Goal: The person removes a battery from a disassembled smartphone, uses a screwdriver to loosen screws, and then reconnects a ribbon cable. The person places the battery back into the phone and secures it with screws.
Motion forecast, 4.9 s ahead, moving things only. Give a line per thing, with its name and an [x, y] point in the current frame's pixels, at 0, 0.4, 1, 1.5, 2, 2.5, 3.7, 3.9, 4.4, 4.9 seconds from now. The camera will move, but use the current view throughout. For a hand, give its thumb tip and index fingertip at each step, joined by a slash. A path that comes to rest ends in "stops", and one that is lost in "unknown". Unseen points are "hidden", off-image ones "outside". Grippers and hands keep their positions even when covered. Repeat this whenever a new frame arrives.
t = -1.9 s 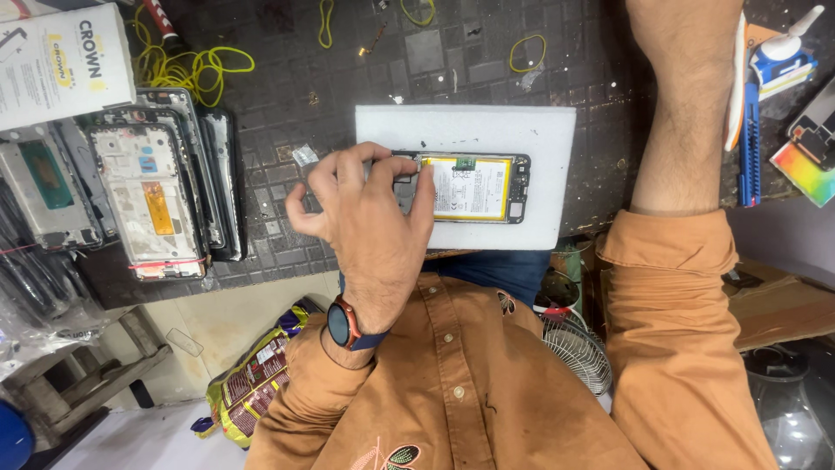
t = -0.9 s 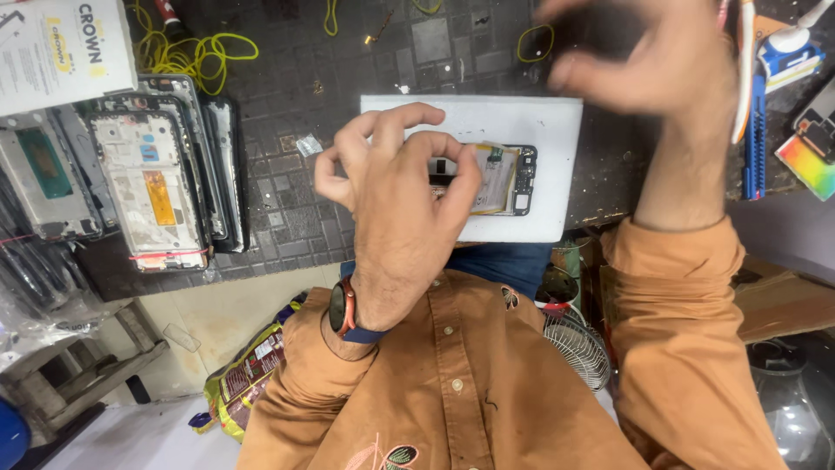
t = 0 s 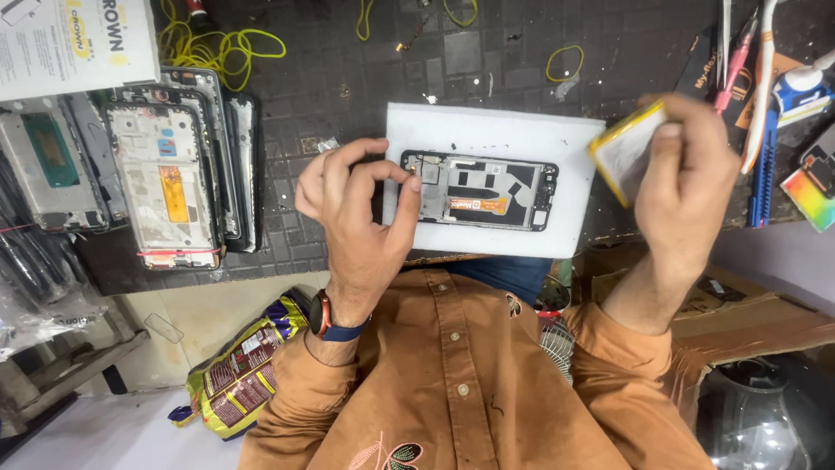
yellow-edged phone battery: [630, 153] [610, 163] stops
pink precision screwdriver: [737, 59] [737, 59] [771, 65] [697, 176] [628, 231] [597, 226] [581, 219] [578, 223] [568, 219] [580, 220]
left hand: [416, 183]/[402, 182] [423, 196]/[411, 196] [466, 236]/[480, 217] [466, 227]/[475, 217] [470, 223]/[460, 166] [470, 224]/[459, 156] stops
right hand: [668, 128]/[657, 106] [639, 144]/[639, 127] [765, 136]/[771, 102] [702, 180]/[718, 187] [625, 233]/[682, 223] [593, 230]/[642, 216] [568, 210]/[618, 219] [559, 212]/[620, 230] [546, 212]/[617, 224] [565, 208]/[635, 226]

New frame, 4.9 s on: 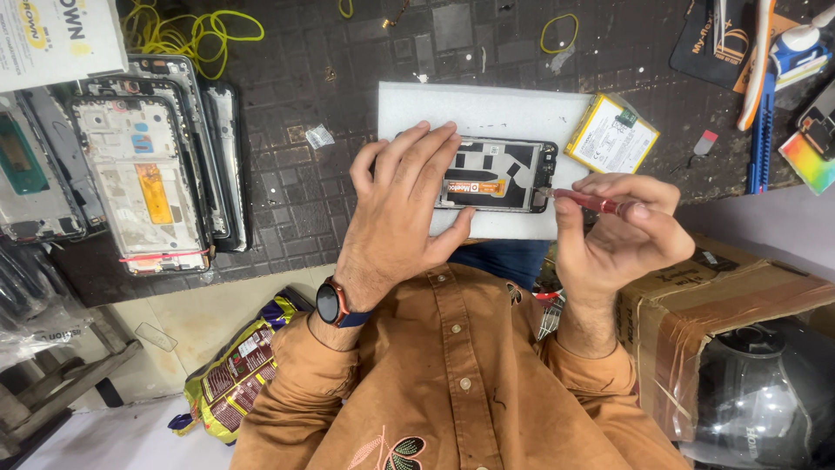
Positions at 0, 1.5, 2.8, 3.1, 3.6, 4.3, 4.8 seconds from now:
pink precision screwdriver: [591, 202] [599, 203] [586, 208] [586, 202] [584, 199] [586, 192] [555, 205]
left hand: [470, 210]/[451, 138] [468, 212]/[451, 141] [472, 212]/[454, 144] [473, 212]/[454, 143] [472, 211]/[455, 143] [471, 211]/[452, 143] [478, 214]/[465, 187]
right hand: [565, 191]/[639, 207] [583, 197]/[644, 217] [565, 196]/[625, 204] [563, 208]/[616, 210] [581, 195]/[609, 195] [591, 198]/[608, 194] [568, 211]/[611, 198]

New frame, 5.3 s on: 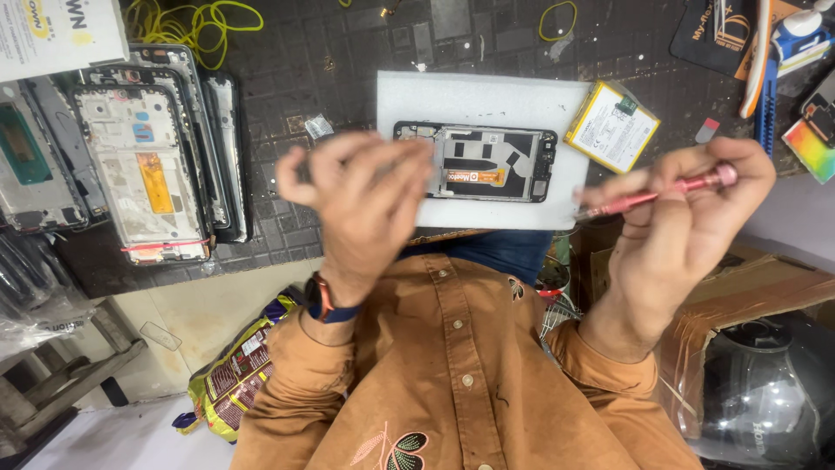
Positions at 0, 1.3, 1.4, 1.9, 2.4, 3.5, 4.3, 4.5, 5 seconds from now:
pink precision screwdriver: [656, 195] [557, 157] [558, 154] [552, 156] [580, 158] [749, 136] [608, 55] stops
left hand: [433, 162]/[430, 151] [337, 112]/[332, 79] [328, 121]/[325, 77] [327, 130]/[320, 76] [335, 119]/[320, 75] [338, 114]/[330, 86] [341, 108]/[341, 96] [343, 111]/[345, 100] [272, 138]/[209, 110]
right hand: [652, 184]/[694, 149] [542, 148]/[559, 152] [541, 149]/[559, 153] [538, 152]/[562, 153] [572, 151]/[583, 151] [726, 157]/[752, 113] [648, 126]/[662, 107] [693, 154]/[728, 128] [667, 160]/[706, 133]

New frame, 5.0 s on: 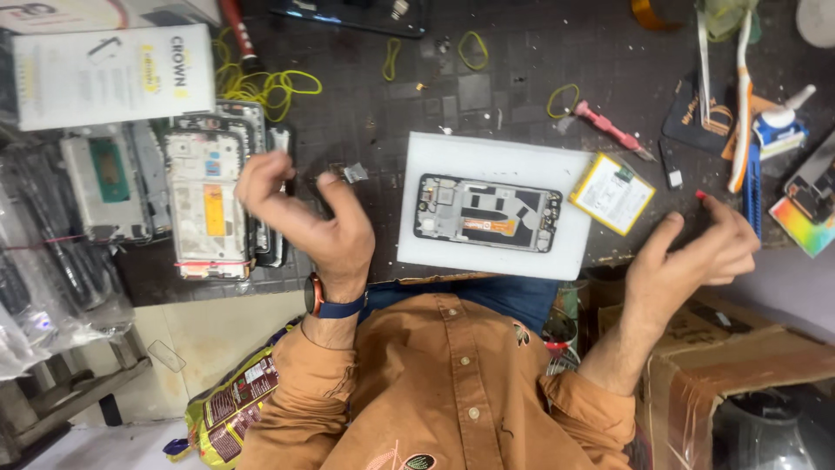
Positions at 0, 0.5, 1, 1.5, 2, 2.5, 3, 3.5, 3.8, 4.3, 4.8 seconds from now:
yellow-edged phone battery: [612, 193] [612, 193] [612, 193] [612, 193] [614, 195] [663, 162] [613, 167] stops
flex cable packet with rainbow card: [809, 193] [809, 193] [809, 193] [809, 193] [809, 193] [809, 193] [809, 193] outside outside outside outside
orange and white toothbrush: [744, 111] [744, 111] [744, 111] [744, 111] [744, 111] [744, 111] [744, 111] [744, 111] [744, 111] [762, 102] [802, 79]
blue utility knife: [753, 189] [753, 189] [753, 189] [753, 189] [753, 189] [753, 189] [753, 189] [753, 189] [753, 189] [770, 150] [808, 123]
white and blue glue bottle: [776, 124] [776, 124] [776, 124] [776, 124] [776, 124] [776, 124] [776, 124] [776, 124] [776, 124] [791, 102] [825, 67]
metal tweezers: [705, 72] [705, 72] [705, 72] [705, 72] [705, 72] [705, 72] [705, 72] [705, 72] [705, 72] [705, 72] [746, 56]
left hand: [326, 180]/[285, 156] [271, 213]/[215, 214] [300, 194]/[246, 184] [292, 191]/[251, 184] [478, 254]/[481, 183] [487, 241]/[486, 167] [485, 246]/[473, 176] stops
right hand: [669, 227]/[704, 206] [656, 221]/[719, 196] [637, 239]/[683, 205] [690, 239]/[721, 240] [601, 230]/[654, 184] [649, 194]/[663, 186] [733, 211]/[782, 203] outside outside [735, 148]/[804, 117] [779, 119]/[829, 87]

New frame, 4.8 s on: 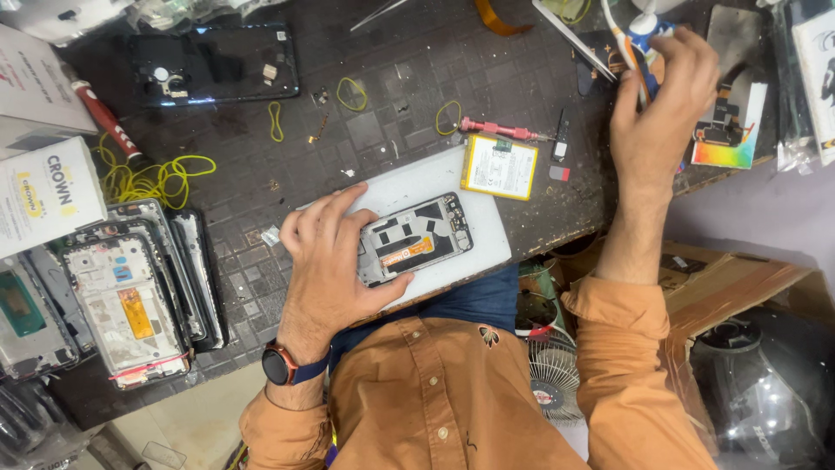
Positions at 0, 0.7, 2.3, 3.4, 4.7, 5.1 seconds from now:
yellow-edged phone battery: [500, 167] [489, 168] [514, 142] stops
orange and white toothbrush: [626, 46] [589, 108] stops
blue utility knife: [647, 81] [648, 132] stops
white and blue glue bottle: [645, 29] [625, 36] [625, 36] [625, 36] hidden hidden
metal tweezers: [574, 39] [507, 99] stops
left hand: [408, 277]/[372, 219] [403, 283]/[364, 225] [400, 278]/[365, 220] [403, 290]/[365, 218] [388, 276]/[373, 266] [390, 274]/[373, 266]
right hand: [630, 80]/[656, 44] [484, 200]/[510, 132] [541, 178]/[541, 177] [501, 55]/[499, 49] [430, 254]/[434, 250] [438, 248]/[452, 234]

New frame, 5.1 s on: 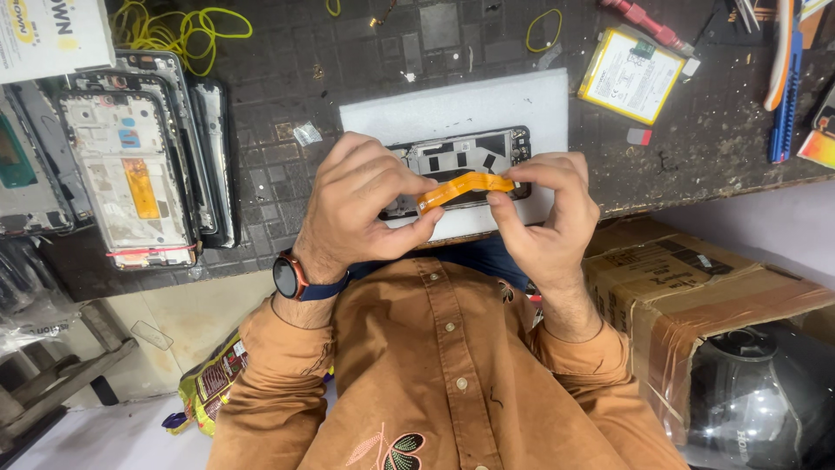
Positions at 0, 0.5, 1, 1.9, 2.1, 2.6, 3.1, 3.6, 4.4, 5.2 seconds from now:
orange ribbon cable: [465, 183] [474, 176] [483, 161] [477, 165] [486, 160] stops
left hand: [437, 205]/[423, 191] [448, 201]/[434, 186] [458, 182]/[451, 175] [455, 183]/[444, 172] [449, 181]/[467, 156] [490, 178]/[499, 158] [483, 182]/[494, 173] [473, 173]/[497, 171] stops
right hand: [493, 189]/[517, 175] [516, 179]/[529, 173] [520, 166]/[521, 161] [516, 166]/[538, 130] [515, 163]/[541, 129] [515, 162]/[535, 135] [533, 166]/[539, 150] [532, 187]/[523, 168] [525, 200]/[517, 174] [514, 208]/[521, 168]

